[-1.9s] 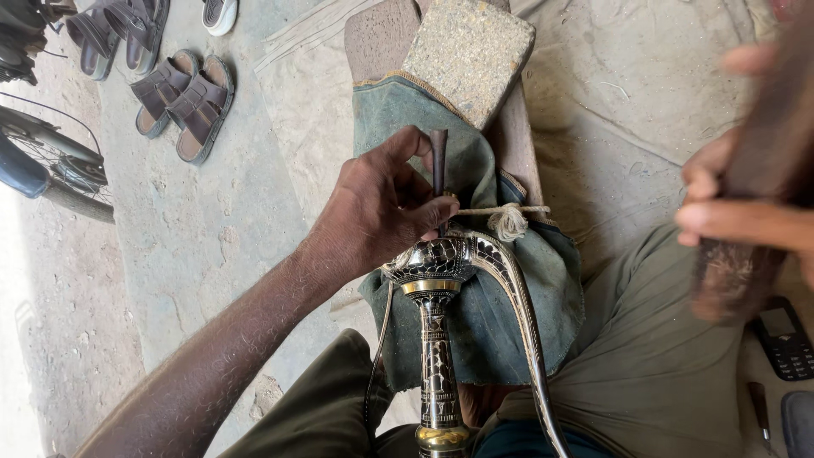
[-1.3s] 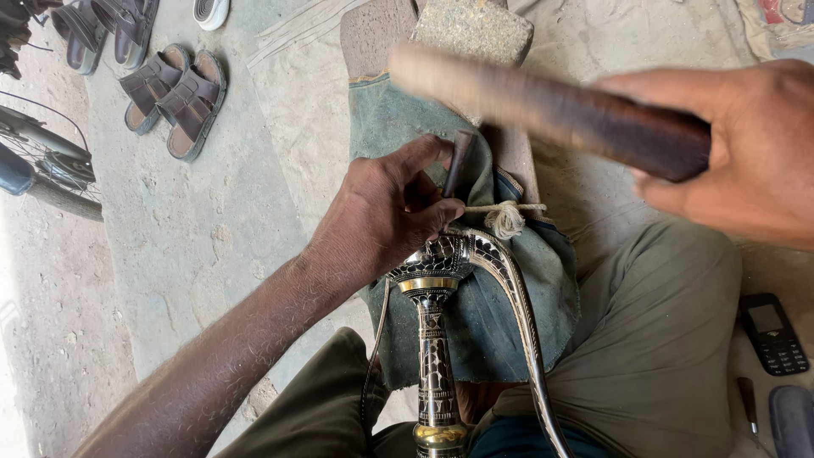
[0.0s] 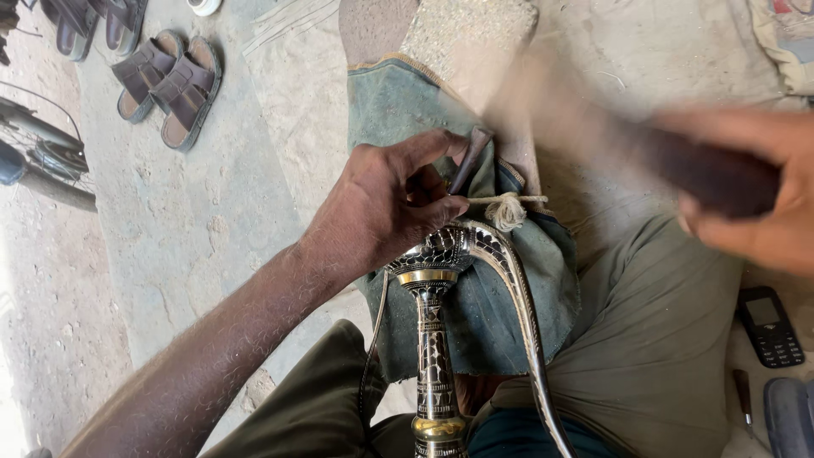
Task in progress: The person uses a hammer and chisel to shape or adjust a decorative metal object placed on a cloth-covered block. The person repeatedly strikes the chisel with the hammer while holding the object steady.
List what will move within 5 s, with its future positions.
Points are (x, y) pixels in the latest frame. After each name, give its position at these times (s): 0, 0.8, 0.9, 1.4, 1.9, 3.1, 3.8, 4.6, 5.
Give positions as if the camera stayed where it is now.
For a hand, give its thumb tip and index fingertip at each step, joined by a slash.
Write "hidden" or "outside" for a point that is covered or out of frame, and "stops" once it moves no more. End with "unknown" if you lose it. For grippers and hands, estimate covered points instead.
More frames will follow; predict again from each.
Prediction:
small metal chisel: (468, 163) (487, 161) (476, 161) (486, 160) (489, 164) (496, 171) (471, 172) (477, 172) (492, 204)
wooden stick mallet: (630, 137) (712, 207) (747, 186) (642, 162) (643, 143) (639, 185) (650, 141) (678, 173) (639, 313)
left hand: (462, 208)/(463, 151) (479, 205)/(483, 163) (473, 201)/(475, 151) (476, 202)/(485, 153) (482, 203)/(496, 153) (480, 203)/(504, 156) (474, 211)/(472, 168) (474, 209)/(491, 187) (480, 242)/(497, 190)
right hand: (675, 200)/(683, 117) (655, 290)/(677, 224) (656, 292)/(673, 219) (688, 238)/(683, 154) (669, 249)/(666, 167) (670, 263)/(675, 192) (701, 220)/(690, 132) (682, 277)/(689, 216) (614, 341)/(623, 299)

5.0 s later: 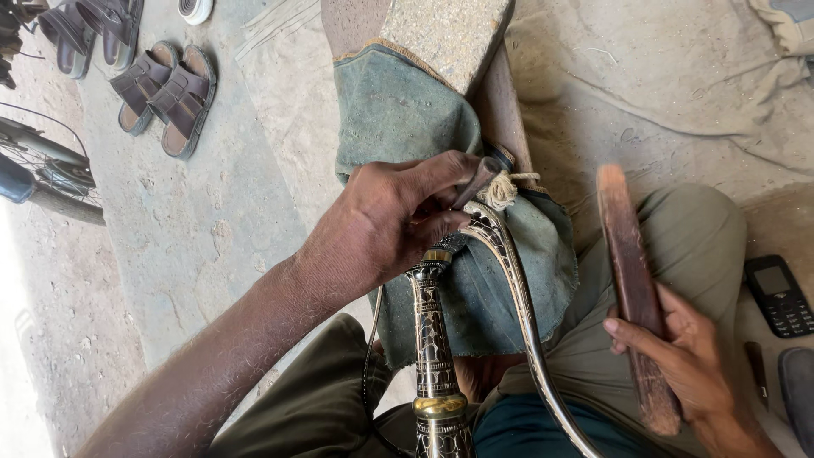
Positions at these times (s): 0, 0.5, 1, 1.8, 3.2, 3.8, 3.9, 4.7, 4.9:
wooden stick mallet: (636, 295) (737, 175) (639, 101) (635, 114) (671, 149) (699, 114) (623, 169) (626, 140) (609, 160)
left hand: (465, 224)/(479, 170) (478, 216)/(501, 160) (471, 217)/(493, 160) (471, 215)/(496, 156) (470, 218)/(491, 163) (466, 217)/(486, 159) (467, 221)/(490, 165) (470, 214)/(484, 154) (466, 213)/(483, 153)
right hand: (611, 324)/(620, 282) (644, 287)/(663, 254) (626, 221)/(630, 180) (630, 235)/(631, 198) (691, 243)/(691, 190) (692, 245)/(690, 202) (687, 249)/(687, 204) (652, 226)/(664, 176) (664, 241)/(655, 189)

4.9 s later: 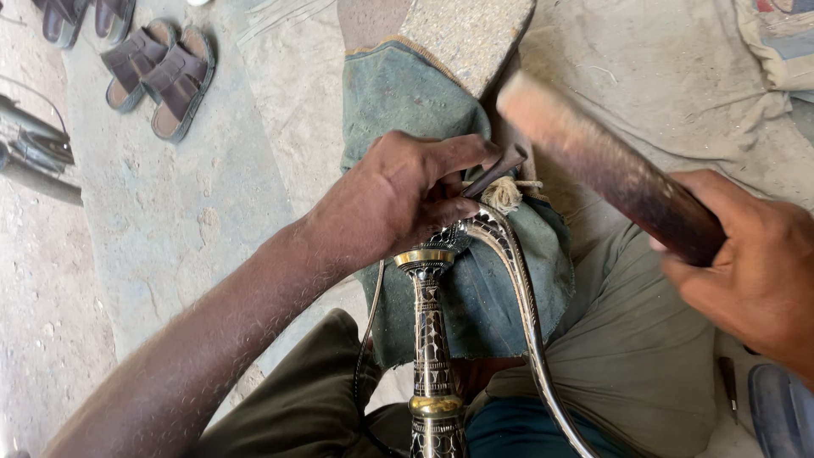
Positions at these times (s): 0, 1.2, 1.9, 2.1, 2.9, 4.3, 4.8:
small metal chisel: (495, 172) (479, 161) (486, 159) (488, 163) (484, 160) (330, 174) (454, 211)
wooden stick mallet: (610, 169) (603, 92) (586, 106) (576, 146) (714, 108) (676, 310) (774, 297)
left hand: (476, 211)/(495, 153) (475, 206)/(485, 151) (474, 205)/(485, 152) (476, 208)/(490, 148) (471, 206)/(487, 147) (356, 211)/(350, 185) (443, 239)/(459, 195)
right hand: (658, 250)/(652, 199) (662, 207)/(645, 163) (634, 196)/(640, 157) (645, 218)/(642, 178) (678, 214)/(680, 174) (640, 332)/(644, 308) (704, 364)/(744, 317)

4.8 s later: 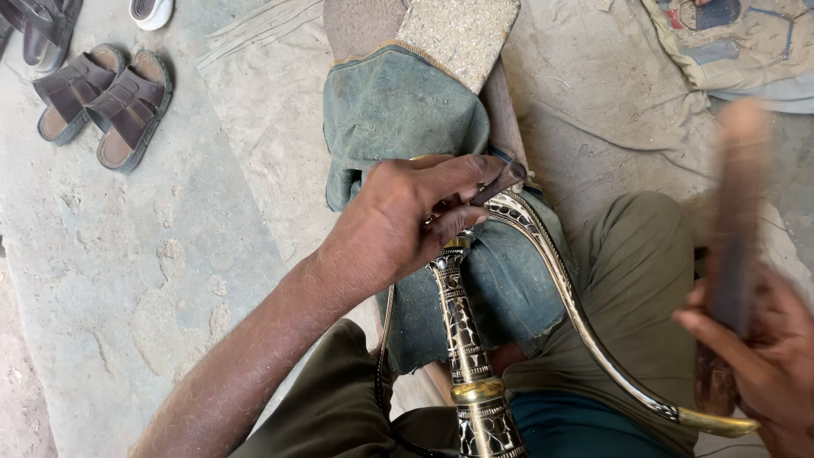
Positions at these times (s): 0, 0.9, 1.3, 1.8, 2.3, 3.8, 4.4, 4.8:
small metal chisel: (496, 186) (512, 190) (511, 184) (504, 184) (509, 179) (488, 197) (493, 188) (493, 188)
wooden stick mallet: (731, 254) (596, 160) (575, 149) (645, 141) (763, 159) (636, 221) (751, 159) (686, 146)
left hand: (485, 213)/(501, 169) (494, 220)/(515, 173) (497, 216)/(519, 163) (497, 210)/(510, 158) (501, 213)/(514, 157) (482, 225)/(505, 174) (484, 221)/(505, 169) (478, 219)/(499, 170)
right hand: (686, 320)/(710, 275) (659, 235)/(662, 184) (636, 214)/(639, 165) (659, 248)/(670, 207) (695, 278)/(699, 239) (695, 272)/(702, 230) (703, 275)/(710, 233) (667, 246)/(679, 201)

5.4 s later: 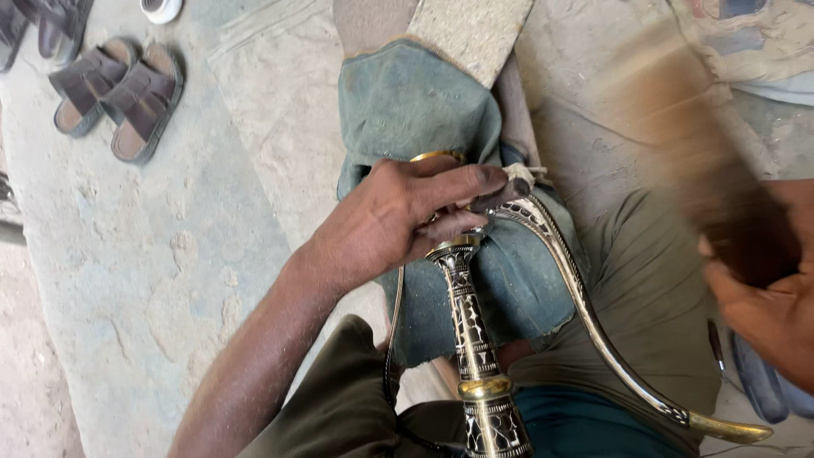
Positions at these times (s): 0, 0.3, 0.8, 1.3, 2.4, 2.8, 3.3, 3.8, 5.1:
small metal chisel: (499, 197) (486, 203) (497, 204) (498, 195) (457, 149) (475, 159) (482, 168) stops
wooden stick mallet: (700, 159) (634, 214) (699, 182) (634, 204) (742, 191) (752, 240) (659, 122) (649, 133) (686, 109)
left hand: (485, 229)/(505, 178) (482, 229)/(503, 179) (484, 229)/(510, 179) (483, 227)/(504, 180) (461, 195)/(458, 133) (477, 201)/(481, 142) (478, 210)/(488, 147) stops
right hand: (711, 252)/(710, 218) (705, 266)/(709, 234) (705, 257)/(713, 218) (689, 259)/(708, 218) (665, 279)/(689, 246) (688, 260)/(709, 216) (695, 217)/(697, 191) (697, 212)/(689, 174) (706, 211)/(705, 176)

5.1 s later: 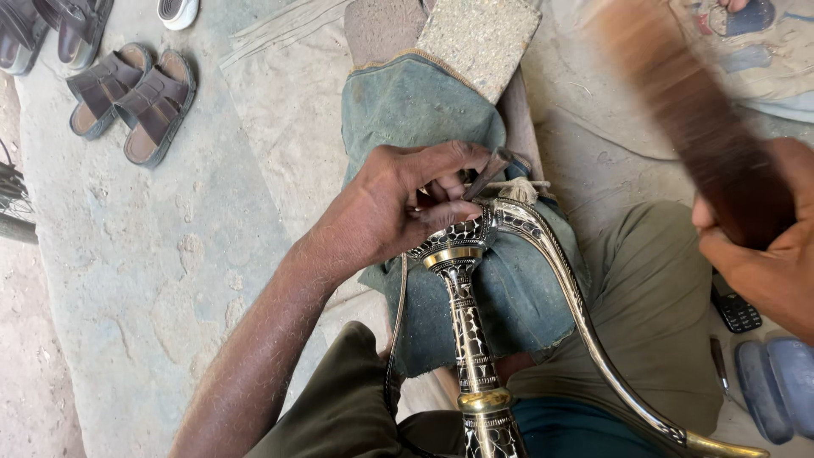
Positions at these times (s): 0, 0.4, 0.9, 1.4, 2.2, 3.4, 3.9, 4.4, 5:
small metal chisel: (487, 176) (489, 175) (488, 172) (502, 183) (496, 197) (483, 155) (487, 155) stops
wooden stick mallet: (693, 121) (710, 117) (784, 141) (782, 167) (642, 213) (725, 103) (653, 152) (692, 103) (659, 141)
left hand: (479, 214)/(492, 154) (480, 211)/(494, 156) (481, 213)/(490, 166) (490, 219)/(513, 161) (486, 216)/(503, 176) (478, 200)/(491, 137) (486, 199)/(500, 135) (482, 198)/(499, 131) (476, 198)/(495, 130)
right hand: (710, 224)/(711, 188) (713, 221)/(715, 189) (694, 242)/(719, 227) (669, 262)/(698, 239) (677, 280)/(712, 263) (687, 205)/(695, 161) (683, 214)/(688, 150) (683, 206)/(692, 158) (685, 208)/(686, 150)

